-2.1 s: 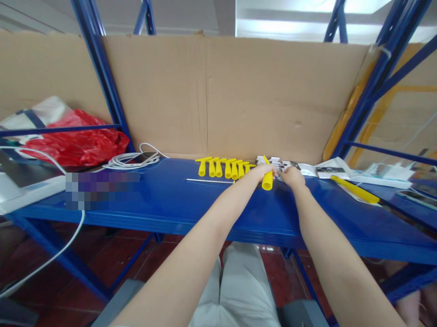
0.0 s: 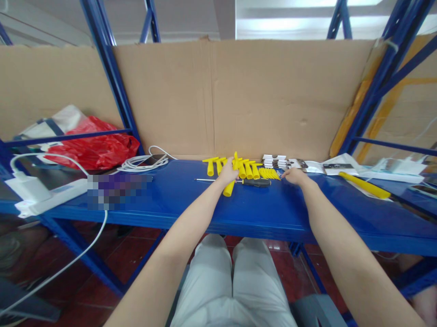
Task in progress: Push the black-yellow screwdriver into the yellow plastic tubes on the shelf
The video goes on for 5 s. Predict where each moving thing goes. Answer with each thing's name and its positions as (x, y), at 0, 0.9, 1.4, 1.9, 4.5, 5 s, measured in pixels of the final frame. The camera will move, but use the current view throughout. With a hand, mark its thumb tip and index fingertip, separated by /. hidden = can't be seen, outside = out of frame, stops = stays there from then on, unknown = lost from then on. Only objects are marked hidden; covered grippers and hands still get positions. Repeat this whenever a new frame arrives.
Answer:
black-yellow screwdriver: (246, 183) (246, 183) (250, 178) (261, 167) hidden hidden
right hand: (286, 176)/(280, 178) (264, 178)/(268, 180) (266, 183)/(266, 175) (272, 164)/(277, 162) unknown

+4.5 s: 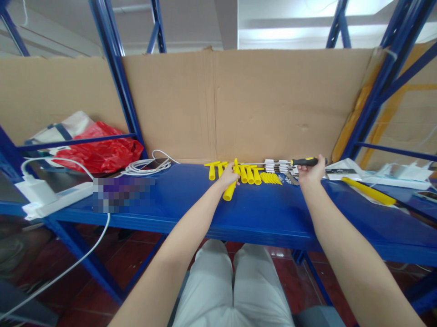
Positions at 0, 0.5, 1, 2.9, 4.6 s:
left hand: (239, 177)/(237, 165) (238, 178)/(237, 165) (238, 177)/(237, 165) (233, 173)/(231, 159) (229, 173)/(227, 157)

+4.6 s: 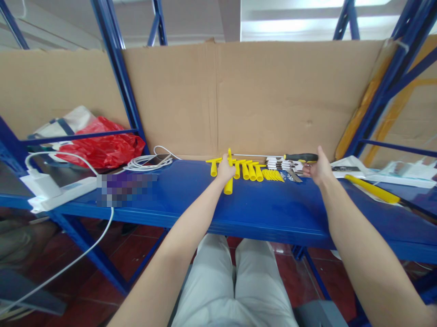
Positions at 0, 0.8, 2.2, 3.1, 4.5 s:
right hand: (315, 143)/(308, 156) (306, 146)/(308, 156) stops

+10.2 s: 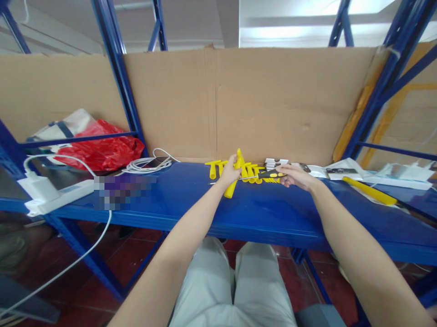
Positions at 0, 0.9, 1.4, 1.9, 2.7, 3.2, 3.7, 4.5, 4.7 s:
black-yellow screwdriver: (261, 175) (255, 186) stops
yellow T-shaped plastic tube: (234, 178) (248, 181) (241, 182) (243, 182) (277, 178) (270, 175) (264, 173) (253, 177) (254, 177)
thin metal blade: hidden hidden hidden hidden hidden hidden (278, 168) (297, 168) (297, 169)
left hand: (240, 170)/(239, 154) (253, 181)/(262, 167) (248, 175)/(248, 158) (250, 175)/(249, 158) (286, 172)/(287, 166) unknown
right hand: (272, 170)/(275, 171) (261, 170)/(264, 172) (285, 173)/(287, 175) (291, 181)/(289, 183) (300, 168)/(296, 170) (302, 166)/(298, 168) (273, 165)/(279, 172) (297, 170)/(297, 174) (296, 174)/(296, 177)

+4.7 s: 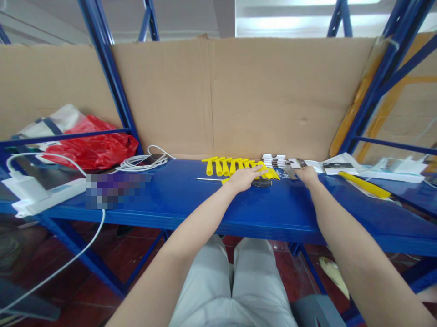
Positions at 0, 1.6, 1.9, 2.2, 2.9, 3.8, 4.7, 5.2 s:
yellow T-shaped plastic tube: (251, 174) (252, 172) (251, 172) (251, 172) (253, 174) (207, 156) (203, 165) (202, 162)
left hand: (249, 177)/(267, 171) (246, 175)/(262, 165) (246, 174)/(262, 164) (247, 175)/(263, 164) (249, 174)/(263, 163) (210, 160)/(213, 155) (205, 167)/(206, 162) (204, 165)/(202, 159)
right hand: (293, 169)/(293, 173) (276, 170)/(278, 166) (275, 172)/(275, 171) (278, 175)/(273, 173) (261, 168)/(259, 165) (276, 158)/(278, 159) (321, 161)/(318, 162) unknown

